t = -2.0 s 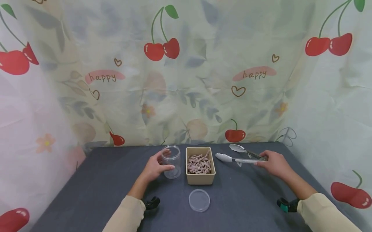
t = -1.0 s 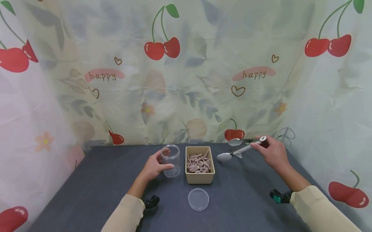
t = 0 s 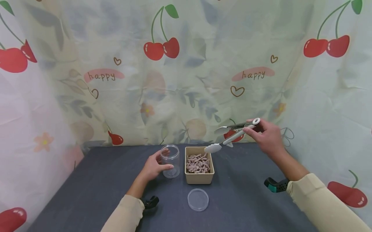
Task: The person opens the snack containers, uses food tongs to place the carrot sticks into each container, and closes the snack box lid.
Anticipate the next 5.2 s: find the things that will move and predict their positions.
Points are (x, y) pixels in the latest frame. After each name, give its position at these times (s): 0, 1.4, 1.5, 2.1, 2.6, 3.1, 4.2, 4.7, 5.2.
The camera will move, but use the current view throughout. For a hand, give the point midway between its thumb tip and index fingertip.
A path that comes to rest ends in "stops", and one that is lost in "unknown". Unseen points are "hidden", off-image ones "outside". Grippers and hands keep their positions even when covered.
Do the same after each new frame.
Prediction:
metal tongs with white tips: (234, 133) (213, 153) (212, 152) (213, 153) (214, 153) (216, 152) (211, 151) stops
right hand: (243, 125) (220, 141) (219, 141) (210, 149) (212, 150) (214, 148) (208, 148) stops

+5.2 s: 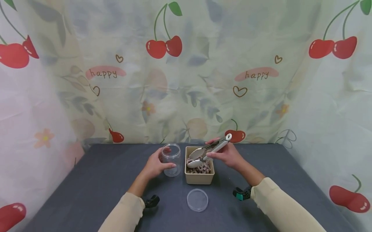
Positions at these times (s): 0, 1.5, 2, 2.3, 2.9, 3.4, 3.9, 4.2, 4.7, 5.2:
metal tongs with white tips: (210, 150) (217, 147) (220, 142) (222, 136) (223, 129) (217, 125) (206, 128) (200, 130) (195, 133) (197, 134)
bunch of pale purple snack sticks: hidden (193, 156) (194, 152) (194, 147) (191, 138) (184, 136) (174, 143) (170, 146) (169, 152) (174, 171)
right hand: (207, 147) (214, 144) (217, 138) (219, 134) (220, 127) (214, 122) (204, 126) (198, 128) (193, 131) (196, 131)

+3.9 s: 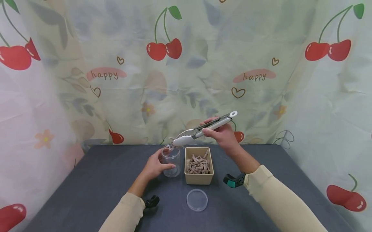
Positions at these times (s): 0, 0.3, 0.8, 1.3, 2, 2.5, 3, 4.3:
metal tongs with white tips: (205, 128) (199, 130) (195, 134) (196, 134) (213, 134) (221, 138) (225, 144) (218, 150)
bunch of pale purple snack sticks: (173, 143) (170, 147) (168, 152) (173, 171) stops
right hand: (203, 126) (198, 128) (193, 131) (195, 132) (211, 130) (220, 134) (223, 139) (215, 145)

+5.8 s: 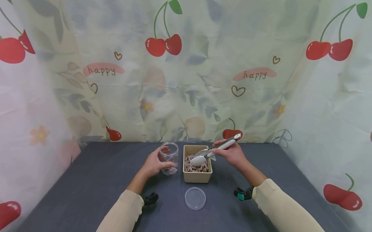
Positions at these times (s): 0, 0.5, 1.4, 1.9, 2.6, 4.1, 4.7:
metal tongs with white tips: (216, 150) (216, 149) (216, 150) (215, 146) (215, 135) (191, 136) (189, 136)
bunch of pale purple snack sticks: (192, 160) (191, 159) (192, 160) (191, 155) (186, 142) (164, 146) (164, 147)
right hand: (212, 146) (213, 145) (211, 146) (212, 142) (211, 131) (189, 133) (187, 134)

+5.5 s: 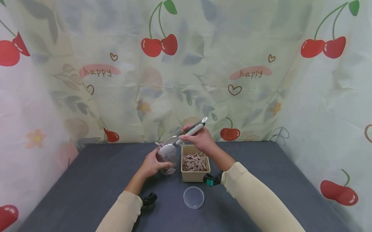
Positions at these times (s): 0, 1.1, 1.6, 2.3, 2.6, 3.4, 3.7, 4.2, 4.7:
metal tongs with white tips: (184, 136) (187, 134) (195, 132) (213, 138) (217, 141) (211, 151) stops
bunch of pale purple snack sticks: (161, 148) (165, 152) (169, 166) (169, 166) (169, 166) hidden hidden hidden hidden
right hand: (181, 133) (184, 132) (193, 130) (210, 134) (213, 138) (208, 148) (206, 149) stops

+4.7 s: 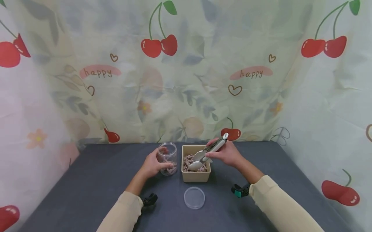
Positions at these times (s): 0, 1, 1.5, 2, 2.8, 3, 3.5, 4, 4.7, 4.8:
metal tongs with white tips: (209, 152) (209, 151) (212, 147) (215, 142) (218, 138) (219, 137) (214, 131) (202, 127) (192, 133) (192, 132)
bunch of pale purple snack sticks: hidden (191, 161) (190, 157) (189, 152) (191, 147) (191, 145) (184, 139) (172, 136) (165, 143) (164, 143)
right hand: (206, 149) (205, 149) (209, 144) (210, 140) (214, 135) (214, 134) (210, 129) (199, 126) (188, 130) (188, 130)

